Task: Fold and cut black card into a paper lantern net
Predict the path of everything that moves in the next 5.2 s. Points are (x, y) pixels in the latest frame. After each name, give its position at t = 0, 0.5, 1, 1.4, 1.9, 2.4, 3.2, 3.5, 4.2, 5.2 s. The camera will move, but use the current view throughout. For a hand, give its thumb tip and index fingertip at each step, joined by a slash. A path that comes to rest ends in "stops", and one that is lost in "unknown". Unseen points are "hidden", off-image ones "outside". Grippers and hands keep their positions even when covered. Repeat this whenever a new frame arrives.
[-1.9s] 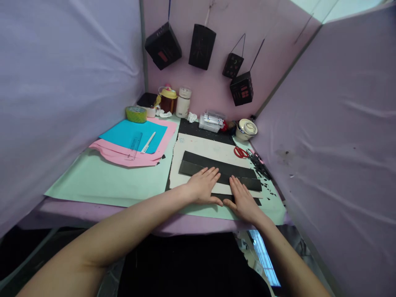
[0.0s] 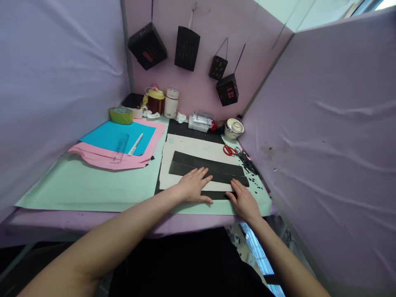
black card sheet: (209, 169) (209, 170) (199, 170) stops
red-handled scissors: (230, 151) (230, 151) (230, 151) (230, 151) (230, 151) (228, 158) (224, 173) (226, 173) (239, 175) (225, 172)
left hand: (214, 205)/(213, 177) (214, 206)/(212, 177) (219, 201)/(213, 181) (221, 204)/(220, 178) (220, 206)/(219, 180) unknown
right hand: (226, 192)/(229, 181) (231, 193)/(233, 183) (229, 192)/(230, 182) (220, 192)/(219, 178) (236, 160)/(236, 155) unknown

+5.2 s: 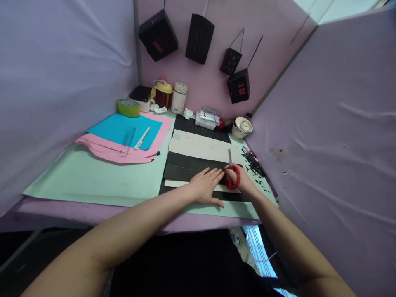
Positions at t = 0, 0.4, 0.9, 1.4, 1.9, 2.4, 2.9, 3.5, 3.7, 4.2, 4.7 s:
black card sheet: (207, 168) (205, 168) (205, 168) (206, 168) (206, 169) (206, 170) (205, 170) (205, 169) (208, 169) (216, 170) (216, 168)
red-handled scissors: (232, 172) (227, 173) (257, 178) (244, 176) (236, 174) (210, 172) (242, 177) (209, 171) (217, 171) (227, 170) (207, 169)
right hand: (227, 169)/(225, 170) (223, 172)/(222, 172) (252, 176)/(251, 176) (238, 170)/(236, 172) (232, 170)/(230, 170) (206, 170)/(205, 169) (236, 174)/(236, 173) (205, 167)/(205, 168) (213, 167)/(212, 167) (221, 167)/(220, 167) (203, 166)/(201, 167)

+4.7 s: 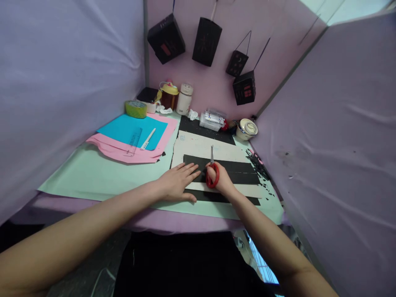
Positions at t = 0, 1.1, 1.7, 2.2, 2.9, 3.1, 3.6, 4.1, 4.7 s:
black card sheet: (222, 170) (220, 170) (219, 169) (218, 169) stops
red-handled scissors: (212, 171) (220, 173) (215, 169) (203, 170) (225, 168) (207, 169) (195, 170) (195, 166) (192, 169)
left hand: (197, 203)/(201, 172) (197, 203)/(201, 172) (196, 200)/(200, 170) (185, 181)/(193, 174) (184, 181)/(193, 172) (185, 181)/(193, 172) (186, 182)/(193, 172) (183, 180)/(191, 167) (182, 180)/(188, 159)
right hand: (208, 167)/(206, 168) (216, 170)/(214, 170) (210, 165)/(210, 169) (198, 165)/(197, 167) (219, 163)/(220, 169) (201, 165)/(201, 168) (189, 166)/(188, 166) (188, 164)/(187, 165) (187, 163)/(187, 165)

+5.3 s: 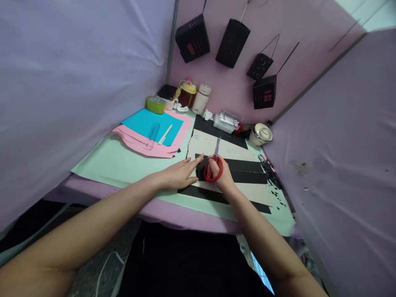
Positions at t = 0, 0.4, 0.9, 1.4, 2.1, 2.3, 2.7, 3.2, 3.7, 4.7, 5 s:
black card sheet: (231, 170) (231, 171) (227, 171) (231, 171) (229, 171) (229, 171) (234, 178) (240, 184) (226, 180) (233, 176) (236, 165)
red-handled scissors: (214, 164) (208, 168) (235, 170) (277, 177) (236, 148) (235, 147) (259, 145) stops
left hand: (198, 179)/(203, 156) (200, 177)/(205, 155) (198, 177)/(204, 156) (199, 176)/(204, 157) (199, 179)/(204, 167) (197, 176)/(205, 172) (201, 187)/(204, 180) (213, 179)/(217, 160) (205, 141)/(202, 148) (205, 151)/(206, 148) (203, 146)/(205, 143)
right hand: (210, 159)/(207, 160) (205, 164)/(203, 164) (232, 165)/(230, 165) (270, 172)/(269, 171) (234, 146)/(238, 145) (238, 147)/(238, 146) (253, 203)/(253, 189) (256, 212)/(255, 201) (257, 213)/(254, 202) (261, 205)/(263, 195) (279, 183)/(283, 176)

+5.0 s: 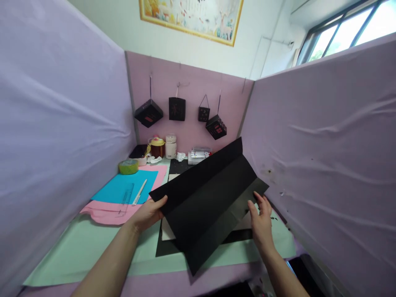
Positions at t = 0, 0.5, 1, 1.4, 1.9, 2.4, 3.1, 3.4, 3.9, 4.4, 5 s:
black card sheet: (207, 200) (198, 200) (186, 194) (176, 180) (175, 186) (191, 208) (183, 216) (182, 226) (189, 201) (182, 185) (178, 182)
left hand: (170, 196)/(174, 190) (160, 186)/(167, 186) (142, 183)/(165, 184) (148, 195)/(170, 185) (165, 188)/(167, 182) (175, 202)/(179, 198) (182, 208)/(185, 203) (184, 222)/(189, 212) (183, 217)/(186, 210) (181, 206)/(182, 197) (171, 191)/(172, 184)
right hand: (251, 203)/(254, 193) (244, 210)/(240, 200) (229, 216)/(226, 214) (205, 210)/(206, 219) (210, 218)/(206, 211) (219, 185)/(208, 188) (186, 196)/(186, 192) (195, 188)/(193, 188) (206, 184)/(201, 185) (195, 194)/(194, 196) (196, 193)/(195, 191)

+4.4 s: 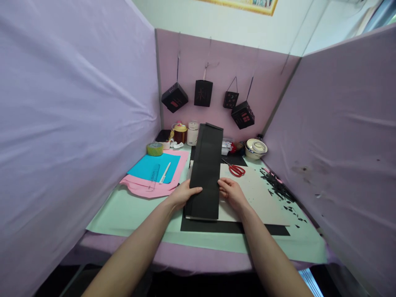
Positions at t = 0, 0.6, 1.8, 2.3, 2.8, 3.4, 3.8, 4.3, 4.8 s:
black card sheet: (206, 171) (202, 167) (197, 158) (204, 163) (221, 184) (227, 191) (225, 194) (223, 197) (222, 186)
left hand: (205, 190)/(205, 182) (196, 174)/(196, 168) (196, 174)/(177, 162) (186, 173)/(185, 167) (200, 185)/(194, 166) (205, 207)/(221, 205) (198, 249)/(216, 208) (188, 219)/(209, 216) (199, 209)/(204, 209)
right hand: (219, 181)/(217, 183) (220, 180)/(217, 178) (225, 179)/(227, 170) (233, 173)/(230, 170) (248, 199)/(262, 181) (259, 223)/(251, 203) (260, 235)/(254, 211) (263, 240)/(252, 217) (257, 217)/(250, 215)

